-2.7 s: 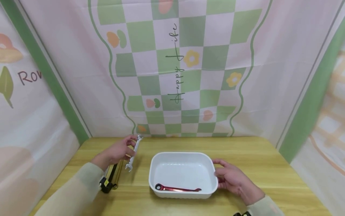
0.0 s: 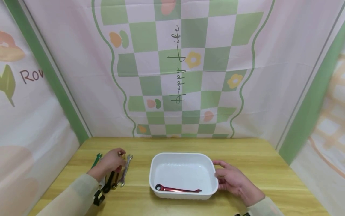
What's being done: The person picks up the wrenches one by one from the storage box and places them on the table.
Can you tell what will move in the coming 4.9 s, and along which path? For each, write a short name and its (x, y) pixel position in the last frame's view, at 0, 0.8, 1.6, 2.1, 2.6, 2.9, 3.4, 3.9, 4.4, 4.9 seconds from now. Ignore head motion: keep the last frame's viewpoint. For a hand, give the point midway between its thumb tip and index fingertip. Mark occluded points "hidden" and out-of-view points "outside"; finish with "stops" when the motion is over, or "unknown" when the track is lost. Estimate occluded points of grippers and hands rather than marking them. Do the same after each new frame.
red ratchet wrench: (178, 190) (178, 190) (178, 190) (179, 189) (178, 181) (179, 181) (177, 179) (177, 180) (178, 176) (175, 167)
left hand: (134, 157) (169, 154) (189, 181) (190, 181) (189, 174) (187, 175) (186, 180) (187, 180) (188, 175) (186, 165)

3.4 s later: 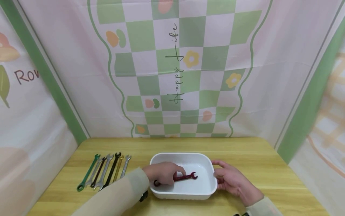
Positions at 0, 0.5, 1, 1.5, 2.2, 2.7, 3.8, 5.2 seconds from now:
red ratchet wrench: (176, 179) (176, 180) (176, 176) (174, 167) (148, 160) (127, 164) (130, 175) (130, 175)
left hand: (185, 180) (186, 180) (187, 176) (184, 165) (159, 154) (139, 157) (139, 167) (137, 170)

